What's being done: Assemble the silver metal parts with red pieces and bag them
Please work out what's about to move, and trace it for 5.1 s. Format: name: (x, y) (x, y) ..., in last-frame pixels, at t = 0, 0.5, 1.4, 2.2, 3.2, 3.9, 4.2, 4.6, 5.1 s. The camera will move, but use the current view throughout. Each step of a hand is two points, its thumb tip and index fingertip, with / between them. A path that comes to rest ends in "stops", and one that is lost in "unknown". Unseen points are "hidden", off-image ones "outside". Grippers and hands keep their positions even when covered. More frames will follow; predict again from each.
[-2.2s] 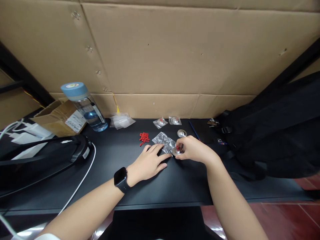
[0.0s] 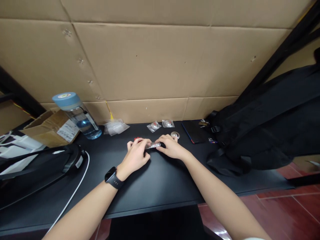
pair of silver discs with red loops: (156, 145) (154, 143) (159, 124) stops
clear plastic bag: (154, 145) (152, 144) (159, 125) stops
silver metal disc: hidden hidden hidden (175, 133) (149, 141) (146, 142) (147, 142) (146, 142) (148, 144)
left hand: (146, 151)/(151, 145) (146, 146)/(147, 139) (133, 146)/(132, 147) (140, 151)/(143, 153) (146, 145)/(146, 140) stops
right hand: (157, 147)/(155, 145) (156, 146)/(156, 145) (168, 135)/(169, 130) (176, 137)/(174, 134) (150, 153)/(151, 141) (148, 153)/(149, 144) (149, 153)/(150, 143) (148, 154)/(151, 146) (153, 146)/(152, 147)

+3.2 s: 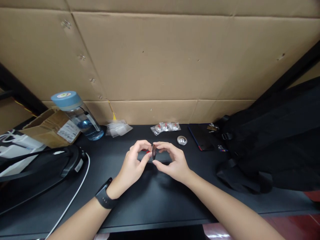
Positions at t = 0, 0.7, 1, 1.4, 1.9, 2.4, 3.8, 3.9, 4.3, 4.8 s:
silver metal disc: (154, 152) (151, 153) (153, 152) (151, 152) (153, 155) (158, 163) (153, 167) stops
red cord loop: (150, 153) (147, 154) (148, 154) (148, 154) (151, 152) (160, 161) (155, 166) stops
silver metal disc: (182, 140) (182, 140) (182, 140) (182, 140) (182, 140) (182, 140) (152, 151) (151, 152) (154, 155) (155, 159)
red cord loop: hidden hidden hidden hidden hidden hidden (147, 151) (147, 152) (151, 154) (157, 158)
left hand: (150, 153)/(150, 147) (147, 155)/(148, 150) (148, 155)/(147, 150) (149, 155)/(149, 152) (149, 153)/(150, 149) (140, 152)/(144, 150) (150, 152)/(152, 152) (149, 152)/(151, 152) (149, 153)/(151, 153) (155, 159)/(156, 155)
right hand: (155, 163)/(156, 149) (153, 163)/(154, 153) (154, 163)/(155, 152) (152, 165)/(156, 155) (158, 154)/(156, 155) (161, 156)/(161, 158) (154, 159)/(154, 151) (153, 160)/(155, 152) (157, 154)/(154, 158) (158, 156)/(157, 159)

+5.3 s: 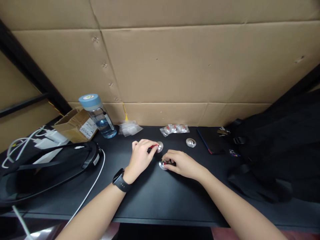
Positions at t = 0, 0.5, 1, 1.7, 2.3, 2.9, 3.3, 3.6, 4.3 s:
silver metal disc: (163, 165) (166, 152) (165, 152) (169, 148) (181, 141) (186, 137) (179, 145) (182, 149) (186, 155)
red cord loop: (165, 164) (169, 149) (167, 152) (171, 148) (181, 142) (181, 144) (181, 146) (183, 149) (185, 153)
silver metal disc: (159, 147) (163, 153) (163, 152) (166, 147) (176, 140) (182, 137) (175, 145) (179, 149) (184, 156)
red cord loop: (157, 146) (159, 149) (159, 149) (161, 146) (171, 139) (177, 136) (170, 144) hidden hidden
clear plastic bag: hidden hidden hidden (133, 127) (134, 127) (170, 154) (168, 152) (173, 157) (169, 149)
left hand: (157, 146)/(159, 147) (160, 150)/(161, 151) (161, 150)/(162, 151) (142, 137)/(143, 137) (136, 134)/(136, 130) (166, 161)/(170, 155) (165, 155)/(169, 149) (166, 159)/(169, 151) (167, 169)/(177, 162)
right hand: (165, 166)/(164, 163) (166, 150)/(168, 152) (166, 150)/(164, 144) (165, 155)/(164, 142) (173, 147)/(180, 143) (179, 143)/(185, 140) (176, 152)/(179, 148) (177, 156)/(178, 152) (185, 159)/(183, 156)

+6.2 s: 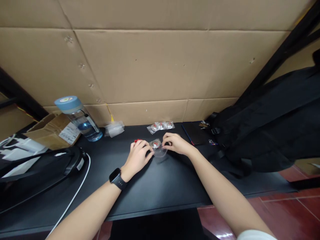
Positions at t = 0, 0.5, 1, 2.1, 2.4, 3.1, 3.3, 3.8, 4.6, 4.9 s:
silver metal disc: (157, 144) (156, 150) (153, 147) (154, 130) (152, 127) stops
silver metal disc: (157, 145) (156, 151) (153, 148) (154, 130) (152, 128) stops
clear plastic bag: (158, 149) (154, 151) (153, 148) (153, 130) (151, 128) stops
silver metal disc: (176, 137) (176, 137) (176, 137) (176, 137) (176, 137) (176, 137) (174, 137) (169, 140) (151, 146) (150, 148)
left hand: (152, 153)/(152, 152) (149, 151)/(146, 154) (147, 149)/(148, 142) (134, 142)/(135, 136) (128, 140)/(133, 139) (138, 149)/(139, 150) (137, 148)/(139, 147) (138, 148)/(138, 147) (147, 149)/(147, 150) (147, 150)/(147, 150)
right hand: (163, 148)/(163, 147) (157, 155)/(155, 149) (159, 150)/(154, 144) (153, 133)/(153, 129) (152, 140)/(149, 138) (176, 141)/(172, 137) (172, 140)/(171, 136) (166, 145)/(165, 139) (150, 155)/(152, 141) (148, 158)/(151, 145)

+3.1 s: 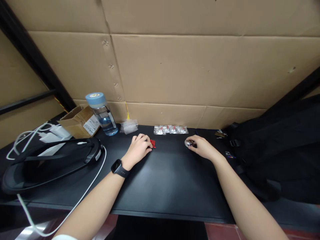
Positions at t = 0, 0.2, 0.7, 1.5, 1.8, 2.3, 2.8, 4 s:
silver metal disc: (189, 143) (188, 142) (182, 145) (166, 148) (165, 150) (165, 150) (165, 151) (167, 160)
red cord loop: hidden hidden hidden (159, 150) (161, 151) (161, 151) (160, 152) (169, 160)
left hand: (151, 149)/(152, 150) (150, 148)/(152, 147) (150, 148)/(151, 147) (161, 150)/(161, 151) (161, 151)/(162, 151) (160, 151)/(161, 149) (162, 151)/(161, 147) (147, 148)/(149, 147)
right hand: (189, 147)/(185, 142) (186, 145)/(184, 141) (179, 149)/(178, 143) (164, 157)/(167, 143) (163, 159)/(166, 147) (163, 161)/(167, 148) (164, 155)/(167, 155) (175, 150)/(174, 147)

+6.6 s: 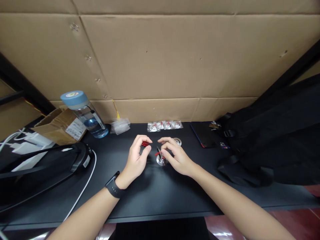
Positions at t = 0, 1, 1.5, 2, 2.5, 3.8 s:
silver metal disc: (162, 161) (161, 159) (162, 147) (160, 152) (164, 145) (176, 147)
red cord loop: hidden (163, 157) (165, 145) (165, 150) (168, 146) (178, 147)
silver metal disc: (159, 153) (155, 146) (158, 150) (158, 152) (163, 145) (175, 148)
red cord loop: (157, 155) (151, 146) (154, 147) (154, 148) (159, 146) hidden
clear plastic bag: hidden hidden hidden hidden (121, 126) (165, 149)
left hand: (150, 145)/(152, 145) (151, 147)/(153, 149) (157, 149)/(156, 150) (158, 150)/(157, 150) (132, 139)/(128, 136) (167, 169)/(176, 161)
right hand: (163, 151)/(162, 154) (164, 158)/(163, 160) (164, 146)/(164, 148) (160, 154)/(157, 145) (162, 151)/(162, 140) (176, 155)/(172, 147)

